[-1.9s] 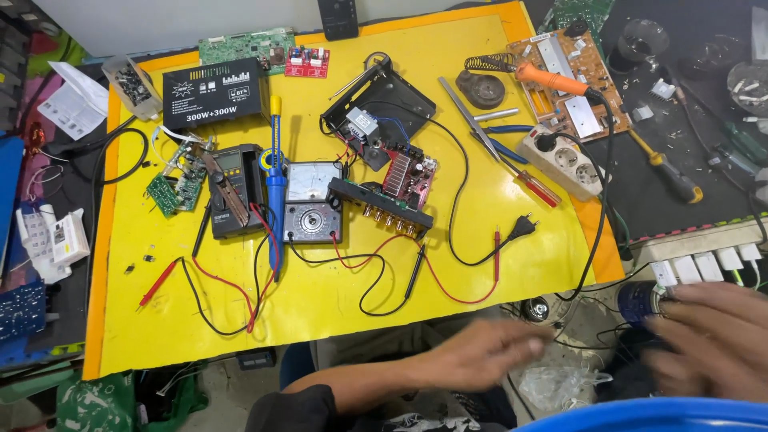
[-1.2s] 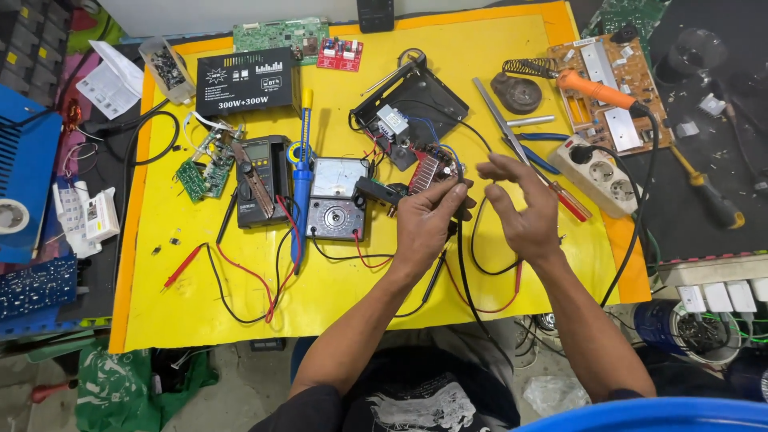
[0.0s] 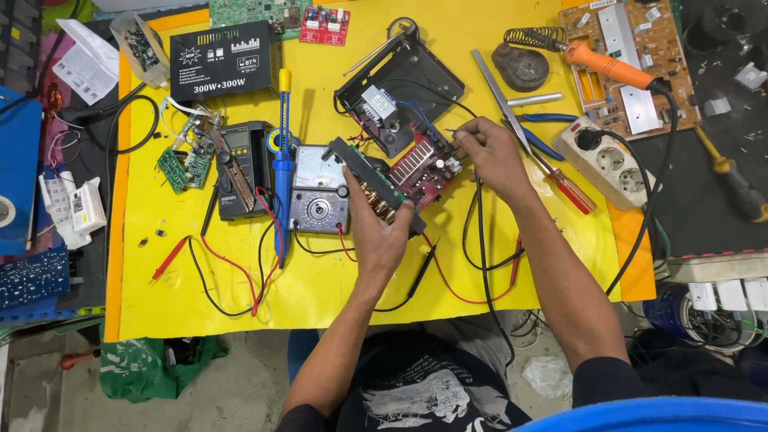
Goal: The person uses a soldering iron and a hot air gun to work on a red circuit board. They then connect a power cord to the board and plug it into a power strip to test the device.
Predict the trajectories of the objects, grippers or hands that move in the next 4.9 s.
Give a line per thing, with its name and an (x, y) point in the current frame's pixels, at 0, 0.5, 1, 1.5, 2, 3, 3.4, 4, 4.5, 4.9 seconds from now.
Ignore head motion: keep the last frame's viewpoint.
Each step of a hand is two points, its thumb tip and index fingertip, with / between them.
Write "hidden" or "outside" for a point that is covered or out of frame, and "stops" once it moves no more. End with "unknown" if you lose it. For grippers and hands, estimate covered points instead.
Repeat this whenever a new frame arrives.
red circuit board with black front panel: (402, 176) (385, 178) (350, 185) (341, 186) (356, 181) (356, 181) (339, 180) stops
black metal chassis with transformer: (400, 90) (396, 93) (402, 115) stops
black cable with stripped wire ends: (482, 246) (485, 240) (498, 261) (492, 258) (483, 261) (476, 269) (475, 272) (470, 271) (465, 270) (462, 269)
black power cord with plug: (467, 222) (466, 216) (474, 238) (489, 197) stops
left hand: (408, 204)/(342, 166) (381, 199)/(329, 156) (317, 189)/(303, 154) (300, 183)/(288, 156) (353, 175)/(340, 150) (377, 189)/(370, 180) (392, 194)/(378, 189) stops
right hand: (460, 135)/(455, 136) (456, 91)/(456, 93) (461, 147)/(456, 143) (454, 158)/(449, 156) (438, 170)/(435, 167) (417, 179)/(418, 176) (407, 187)/(408, 185) (404, 190)/(404, 188) (399, 192)/(399, 189) (399, 186)/(398, 183)

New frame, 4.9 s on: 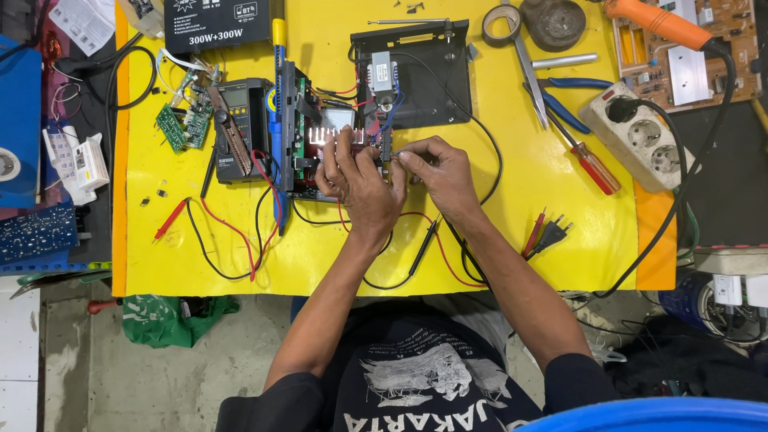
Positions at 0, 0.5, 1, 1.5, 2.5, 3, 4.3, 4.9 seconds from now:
right hand: (401, 154)/(401, 151) (399, 150)/(401, 144) (397, 149)/(396, 144) (393, 152)/(394, 146) (399, 138)/(395, 139) (404, 153)/(403, 145) (399, 145)/(400, 141) (400, 146)/(399, 143)

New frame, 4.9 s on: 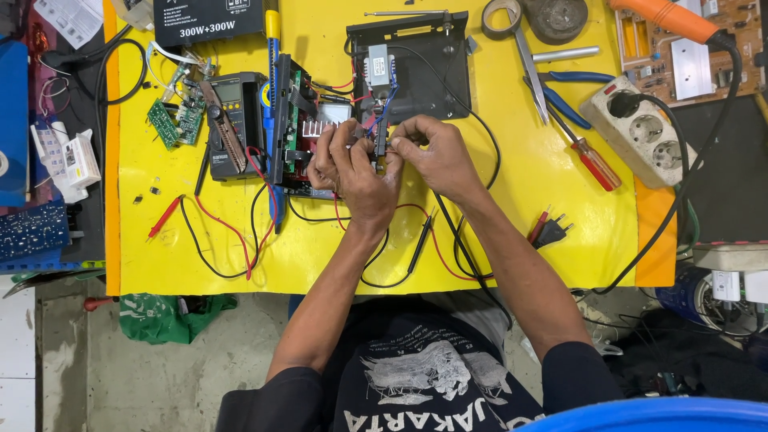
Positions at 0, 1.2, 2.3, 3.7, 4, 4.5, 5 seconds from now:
left hand: (383, 149)/(375, 150) (380, 152)/(368, 149) (388, 153)/(381, 137) (382, 140)/(374, 144) (386, 134)/(373, 143) (385, 135)/(373, 143) (382, 142)/(376, 144)

